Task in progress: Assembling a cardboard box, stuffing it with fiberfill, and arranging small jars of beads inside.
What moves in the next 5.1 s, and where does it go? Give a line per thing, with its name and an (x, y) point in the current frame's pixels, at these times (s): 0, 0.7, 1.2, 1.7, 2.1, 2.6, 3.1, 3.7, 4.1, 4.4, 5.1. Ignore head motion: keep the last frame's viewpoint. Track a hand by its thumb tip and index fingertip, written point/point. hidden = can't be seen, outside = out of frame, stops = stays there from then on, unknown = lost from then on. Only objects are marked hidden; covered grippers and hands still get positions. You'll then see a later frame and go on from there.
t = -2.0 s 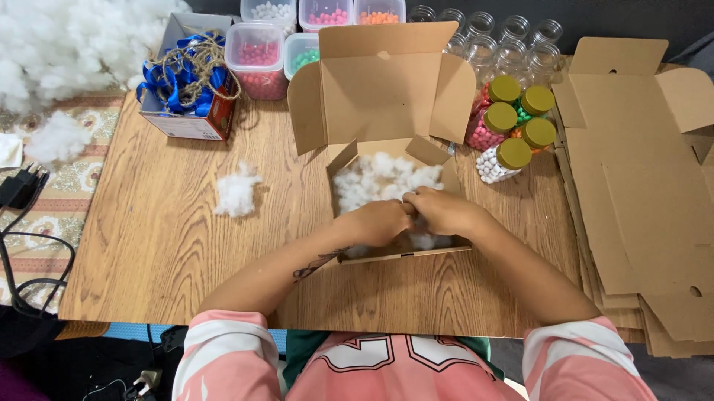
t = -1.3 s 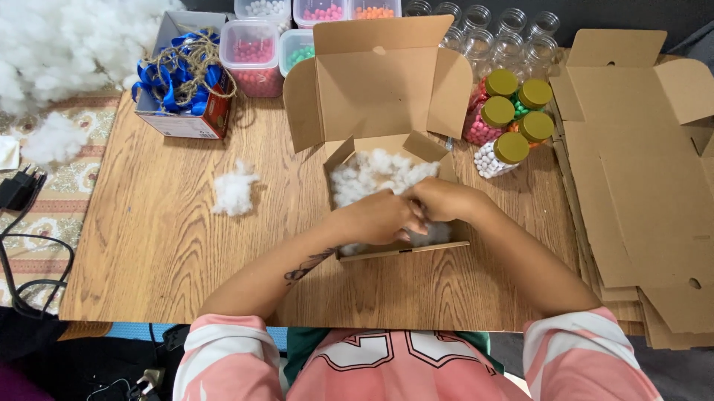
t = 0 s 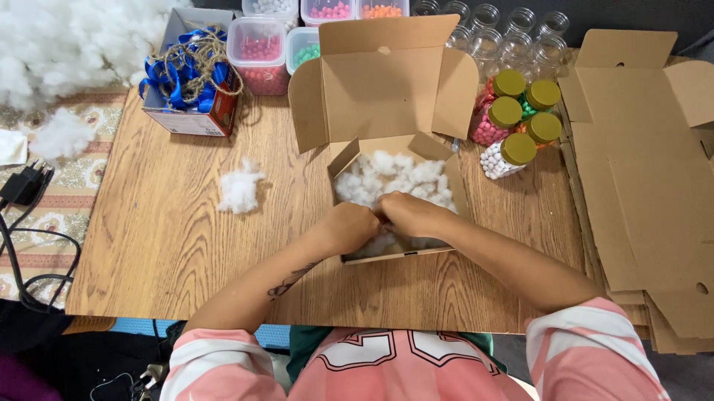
open cardboard box: (393, 169) (393, 169) (393, 169) (393, 169) (391, 182) (393, 181) (390, 171) (382, 162) stops
white fiberfill stuffing: (396, 192) (394, 204) (390, 198) (397, 202) (402, 214) (393, 200) stops
jar of white beads: (508, 156) (508, 156) (508, 156) (508, 156) (508, 156) (508, 156) (507, 165) (507, 172) (477, 161) (507, 176) (502, 175)
left hand: (360, 229)/(359, 233) (356, 224)/(359, 216) (360, 253)/(367, 246) (374, 244)/(381, 230) (400, 258)/(397, 259) (343, 199)/(336, 165) (326, 189)/(331, 154) (317, 176)/(334, 156) (318, 169)/(331, 151) (321, 188)/(315, 159) (225, 85)/(230, 88)
right hand: (386, 230)/(387, 229) (378, 215)/(374, 209) (419, 230)/(412, 231) (430, 221)/(411, 223) (403, 174)/(388, 165) (484, 170)/(479, 164) (511, 183)/(506, 141) (514, 165)/(522, 139) (472, 165)/(487, 129) (497, 179)/(511, 148) (424, 258)/(434, 231)

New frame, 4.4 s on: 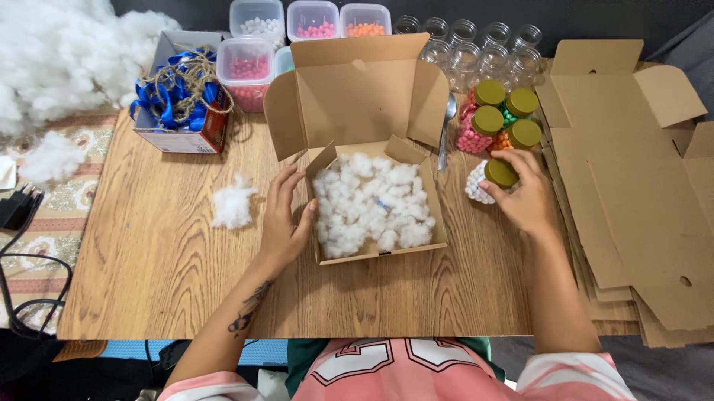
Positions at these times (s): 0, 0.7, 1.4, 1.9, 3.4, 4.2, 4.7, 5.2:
open cardboard box: (368, 173) (370, 171) (348, 156) (346, 159) (346, 159) (346, 159) (325, 157) (312, 153)
piece of jute twine: hidden (195, 86) (144, 58) (237, 143) (314, 215) (443, 233) (448, 218) (418, 235)
left hand: (312, 200)/(305, 172) (214, 103)/(219, 107) (139, 54)/(158, 56) (279, 177)/(297, 174) outside (394, 291)/(396, 281) (413, 261)/(418, 241) (397, 242)/(392, 240)
right hand: (482, 184)/(493, 153) (417, 264)/(425, 237) (388, 231)/(393, 219) (334, 205)/(346, 153) (344, 122)/(335, 121) (510, 194)/(511, 185) (384, 210)/(387, 177) (467, 187)/(477, 162)

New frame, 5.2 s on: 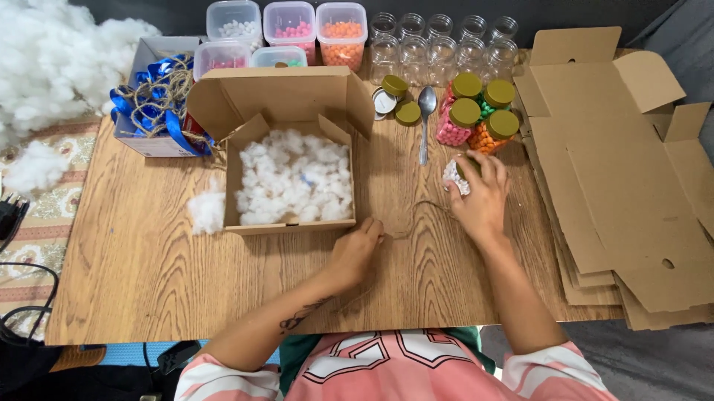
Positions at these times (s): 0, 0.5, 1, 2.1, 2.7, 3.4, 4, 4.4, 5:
jar of white beads: (461, 174) (457, 180) (413, 228) (404, 227) (396, 213) stops
piece of jute twine: (402, 232) (410, 215) (392, 214) (408, 210) (406, 195) (411, 180) (408, 182) (414, 174) (399, 193)
left hand: (381, 240)/(377, 239) (391, 234)/(394, 231) (391, 215)/(399, 213) (391, 216)/(383, 227) (378, 187)/(400, 187) (421, 186)/(427, 177) (409, 178)/(399, 172) (403, 178)/(411, 178) (340, 207)/(357, 210)
right hand: (448, 182)/(455, 157) (444, 195)/(465, 156) (407, 238)/(401, 205) (404, 204)/(406, 198) (408, 194)/(409, 176) (420, 171)/(417, 154) (412, 198)/(406, 193) (405, 161)/(388, 147) (459, 184)/(455, 183)

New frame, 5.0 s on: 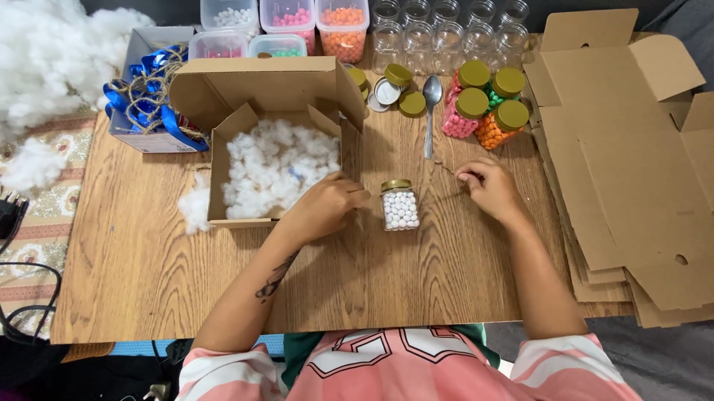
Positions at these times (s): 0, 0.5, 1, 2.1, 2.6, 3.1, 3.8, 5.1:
jar of white beads: (399, 205) (403, 217) (418, 236) (391, 243) (396, 238) stops
piece of jute twine: (402, 188) (399, 199) (402, 218) (408, 217) (395, 218) (397, 212) (399, 212) (404, 205)
left hand: (341, 203)/(359, 206) (393, 210)/(390, 193) (392, 225)/(388, 226) (402, 210)/(409, 207) (403, 225)/(407, 217) (396, 213)/(398, 218) (394, 210)/(397, 205) (401, 208)/(399, 215)
right hand: (464, 178)/(460, 177) (402, 217)/(398, 186) (410, 231)/(413, 200) (419, 215)/(417, 227) (396, 220)/(394, 213) (407, 205)/(413, 181) (404, 213)/(430, 200) (406, 199)/(414, 175)

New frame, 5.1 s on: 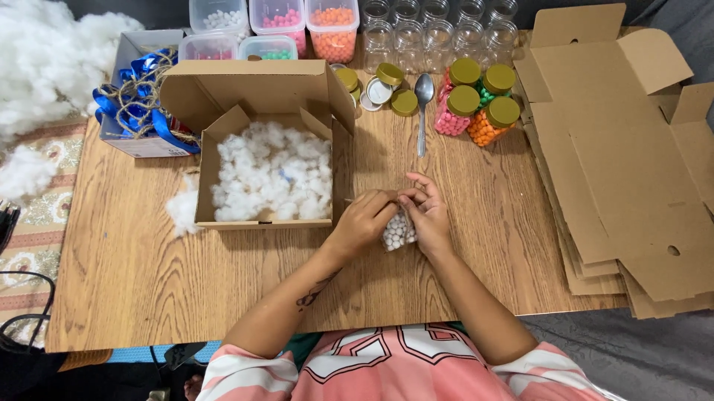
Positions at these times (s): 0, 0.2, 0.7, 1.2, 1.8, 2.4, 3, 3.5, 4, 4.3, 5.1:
jar of white beads: (398, 227) (398, 227) (398, 227) (398, 227) (398, 227) (398, 227) (394, 211) (296, 181) (304, 200) (304, 201) (310, 195)
piece of jute twine: (399, 203) (403, 203) (406, 205) (406, 198) (404, 199) (401, 198) (397, 203) (307, 166) (305, 191) (306, 193) (313, 180)
left hand: (396, 206)/(394, 212) (394, 208)/(393, 215) (389, 215)/(384, 215) (381, 213)/(378, 216) (382, 215)/(383, 217) (370, 207)/(372, 211) (376, 250)/(381, 241) (277, 229)/(276, 222) (277, 230)/(274, 223) (272, 224)/(270, 208) (100, 134)/(103, 122)
right hand: (401, 197)/(408, 173) (411, 195)/(425, 175) (429, 201)/(436, 186) (434, 181)/(432, 168) (427, 177)/(420, 162) (420, 173)/(407, 159) (417, 245)/(401, 188) (327, 220)/(315, 158) (318, 207)/(310, 187) (317, 211)/(300, 192) (493, 143)/(508, 107)

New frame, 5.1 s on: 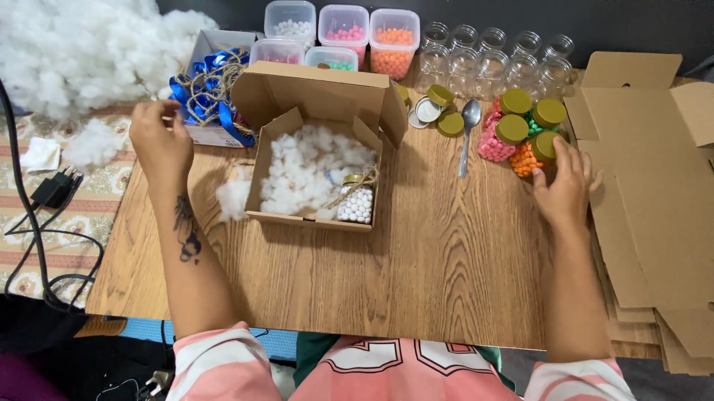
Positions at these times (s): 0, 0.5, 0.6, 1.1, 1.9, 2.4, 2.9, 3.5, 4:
jar of orange beads: (535, 154) (524, 165) (525, 165) (523, 168) (516, 189) (516, 189) (509, 190) (446, 242) (446, 254)
piece of jute twine: hidden (187, 76) (174, 70) (154, 41) (356, 150) (494, 192) (482, 198) (463, 213) (454, 235)
left hand: (175, 118)/(180, 107) (168, 62)/(168, 76) (140, 36)/(146, 52) outside/(73, 7) (357, 150)/(356, 135) (424, 207)/(440, 202) (454, 196)/(460, 197) (433, 209)/(437, 208) (440, 275)/(437, 237)
right hand: (538, 173)/(558, 140) (527, 182)/(545, 155) (527, 183)/(545, 155) (525, 184)/(542, 156) (374, 152)/(366, 151) (601, 153)/(599, 181) (504, 210)/(506, 166) (487, 212)/(483, 210) (464, 240)/(452, 231)

